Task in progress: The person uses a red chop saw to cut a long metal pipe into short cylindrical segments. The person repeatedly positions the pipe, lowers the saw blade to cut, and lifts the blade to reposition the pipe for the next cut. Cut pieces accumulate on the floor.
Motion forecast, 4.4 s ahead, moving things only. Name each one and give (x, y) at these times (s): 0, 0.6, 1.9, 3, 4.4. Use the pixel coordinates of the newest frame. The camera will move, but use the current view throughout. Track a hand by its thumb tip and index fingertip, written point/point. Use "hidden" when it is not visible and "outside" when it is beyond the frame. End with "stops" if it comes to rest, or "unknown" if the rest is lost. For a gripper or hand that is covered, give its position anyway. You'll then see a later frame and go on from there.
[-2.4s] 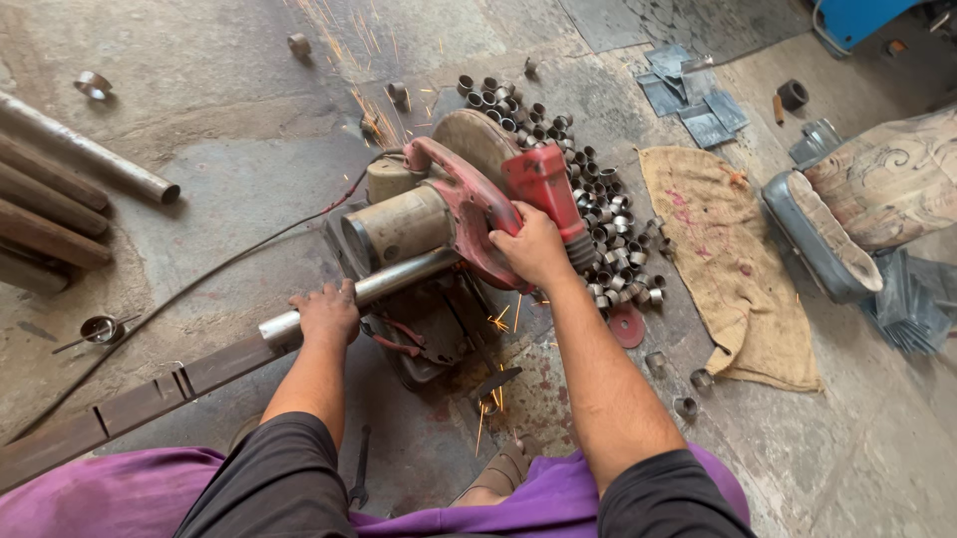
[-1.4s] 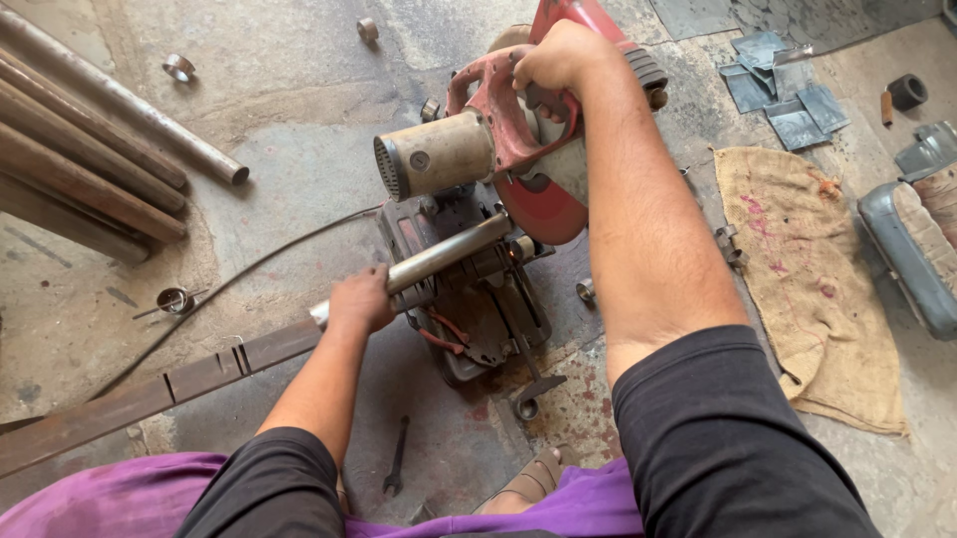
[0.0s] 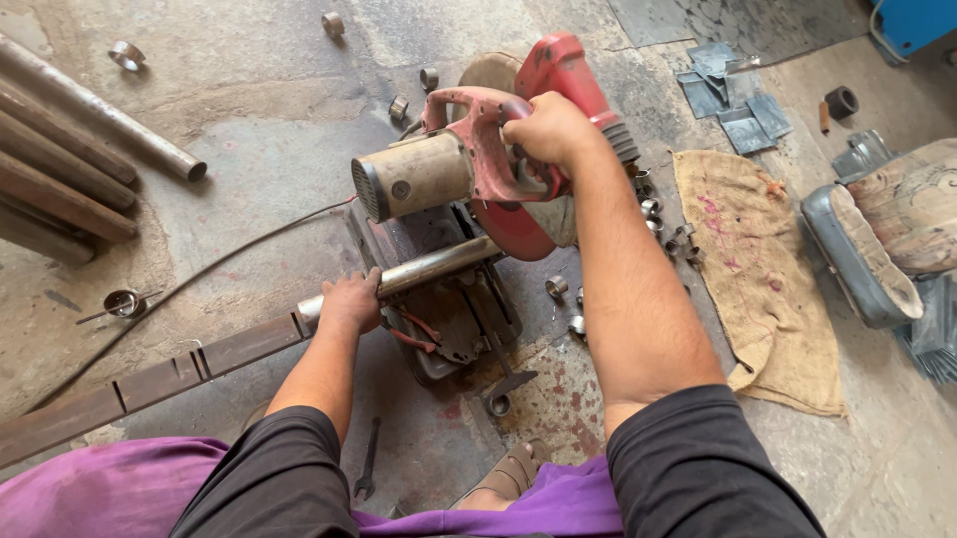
red chop saw: (486, 161) (487, 167) (490, 171) (491, 173) (493, 182)
right hand: (510, 137)/(510, 139) (513, 152)/(513, 153) (516, 163)/(515, 145) (521, 174)/(518, 153) (516, 206)/(525, 177)

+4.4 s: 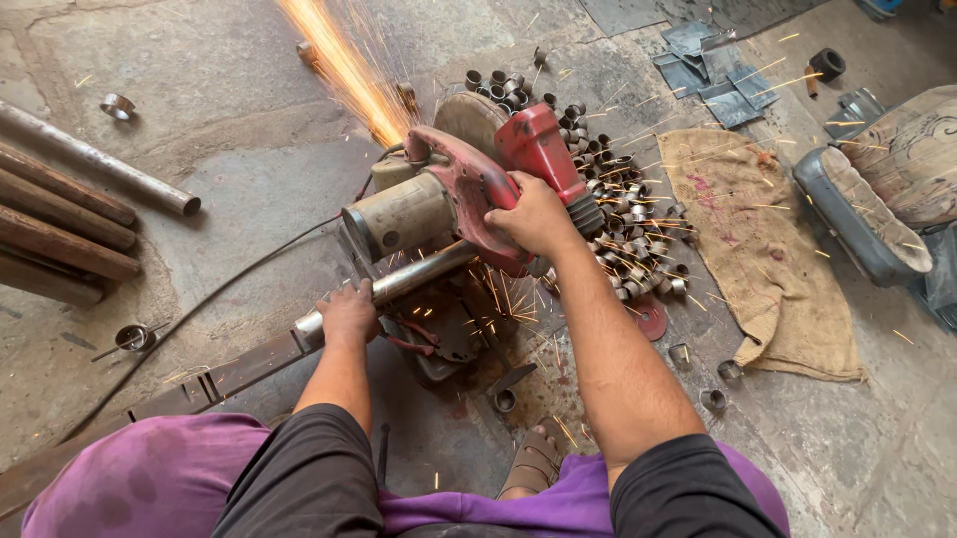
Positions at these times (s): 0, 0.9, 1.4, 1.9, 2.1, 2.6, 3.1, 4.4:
red chop saw: (464, 196) (466, 205) (466, 209) (467, 209) (470, 210) (462, 196) (453, 153) (443, 157)
shiny steel pipe: (386, 287) (387, 290) (386, 293) (388, 291) (388, 290) (387, 291) (356, 276) (395, 285)
left hand: (365, 312)/(365, 288) (365, 302)/(368, 287) (366, 309)/(369, 283) (367, 311)/(371, 283) (367, 309)/(372, 285) (359, 319)/(358, 294) (344, 312)/(327, 288) (366, 317)/(366, 281)
right hand: (489, 219)/(496, 187) (500, 235)/(502, 202) (500, 239)/(503, 207) (501, 240)/(505, 209) (505, 242)/(509, 212) (499, 209)/(495, 189) (464, 120)/(468, 111) (460, 124)/(465, 114)

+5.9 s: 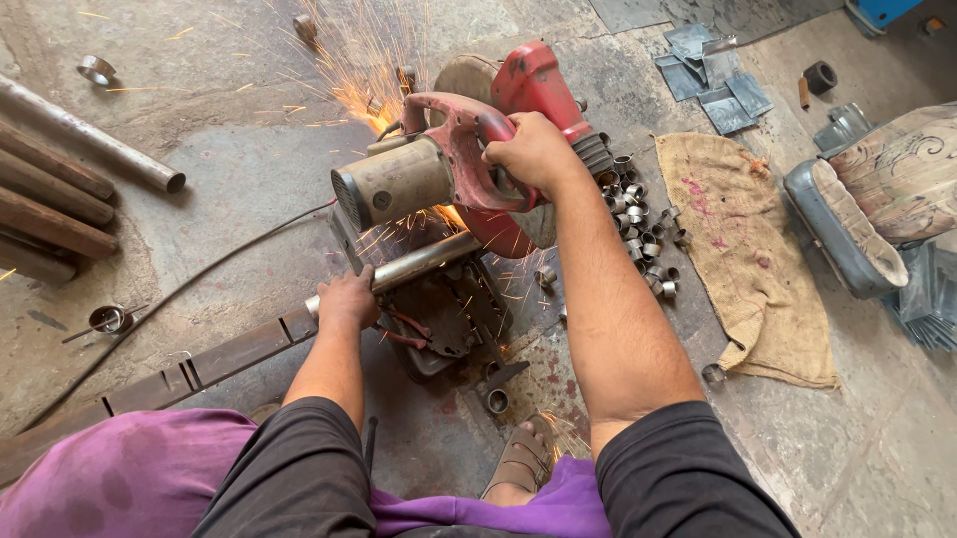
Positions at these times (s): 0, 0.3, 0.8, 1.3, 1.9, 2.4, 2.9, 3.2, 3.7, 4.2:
red chop saw: (464, 166) (463, 166) (463, 167) (464, 167) (463, 170) (466, 176) (468, 182) (469, 184) stops
right hand: (490, 158)/(490, 151) (491, 159)/(493, 150) (494, 160)/(495, 149) (493, 162)/(495, 153) (492, 171)/(498, 162) (495, 181)/(499, 170) (497, 190)/(500, 173) (498, 197)/(501, 175) (498, 206)/(501, 182) (499, 213)/(501, 189)

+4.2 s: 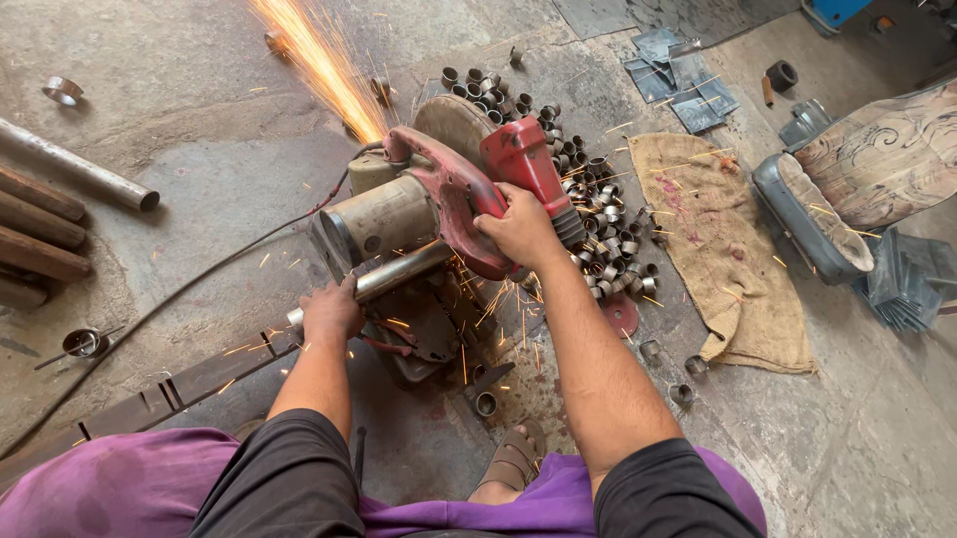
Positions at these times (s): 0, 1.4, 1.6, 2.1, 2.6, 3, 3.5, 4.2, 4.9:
red chop saw: (449, 199) (453, 204) (451, 204) (430, 152) (422, 140) (424, 142) (426, 156) (434, 174) (433, 171)
shiny steel pipe: (372, 284) (373, 284) (373, 283) (374, 279) (362, 256) (383, 272) stops
left hand: (349, 309)/(352, 278) (352, 310)/(356, 280) (353, 309)/(354, 284) (347, 311)/(334, 291) (338, 292)/(333, 263) (352, 309)/(353, 277) (365, 304)/(359, 272) stops
right hand: (478, 220)/(479, 196) (483, 234)/(486, 208) (482, 237)/(488, 206) (453, 126)/(454, 123) (434, 94)/(444, 92) (438, 101)/(446, 97) (446, 123)/(447, 118) (460, 161)/(462, 151) (459, 164)/(463, 157)

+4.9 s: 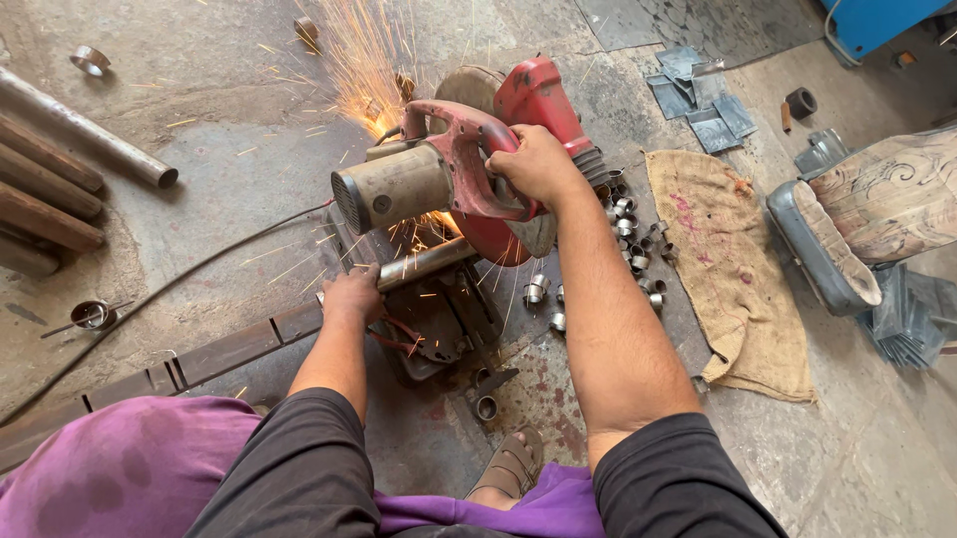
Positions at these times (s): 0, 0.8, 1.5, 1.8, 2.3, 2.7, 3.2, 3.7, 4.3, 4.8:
red chop saw: (464, 170) (465, 172) (465, 176) (466, 179) (466, 183) (467, 188) (469, 194) (472, 201) stops
right hand: (491, 165)/(494, 158) (492, 168)/(495, 161) (493, 177)/(496, 168) (494, 181)/(496, 170) (494, 191)/(496, 176) (496, 198)/(499, 181) (497, 211)/(500, 187) (499, 222)/(502, 199) (500, 232)/(503, 206) (502, 234)/(506, 208)

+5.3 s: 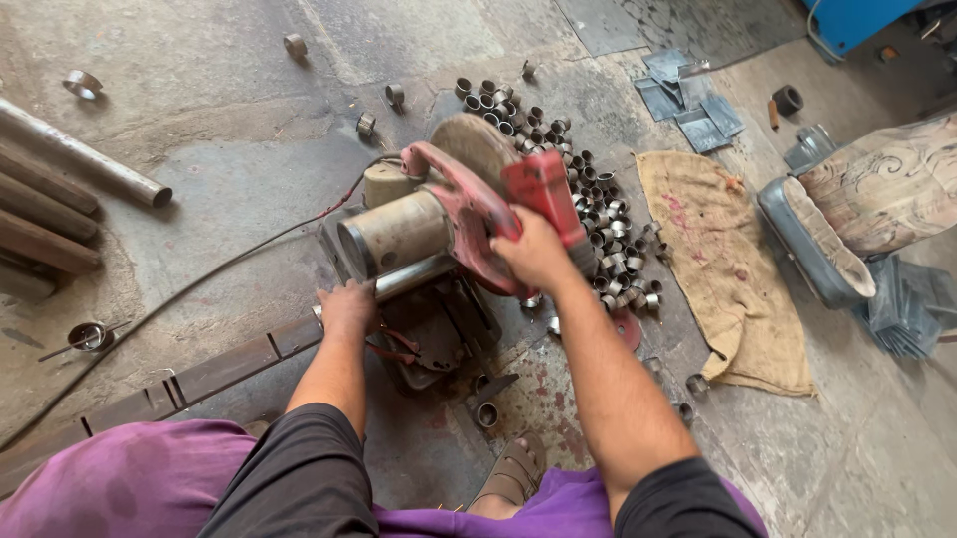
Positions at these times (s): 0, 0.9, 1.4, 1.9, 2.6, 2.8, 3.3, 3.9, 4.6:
red chop saw: (461, 209) (425, 139) (428, 143) (427, 153) (432, 169) (435, 175) stops
shiny steel pipe: (387, 287) (384, 262) (396, 270) (388, 273) stops
left hand: (364, 299)/(372, 285) (359, 296)/(360, 271) (370, 301)/(369, 273) (365, 308)/(350, 278) stops
right hand: (491, 240)/(495, 212) (436, 86)/(448, 84) (442, 97)/(454, 95) (442, 114)/(447, 108) (458, 150)/(460, 154) (464, 164)/(465, 161) (460, 165)/(464, 159) (460, 167)/(463, 160) (463, 178)/(466, 172)

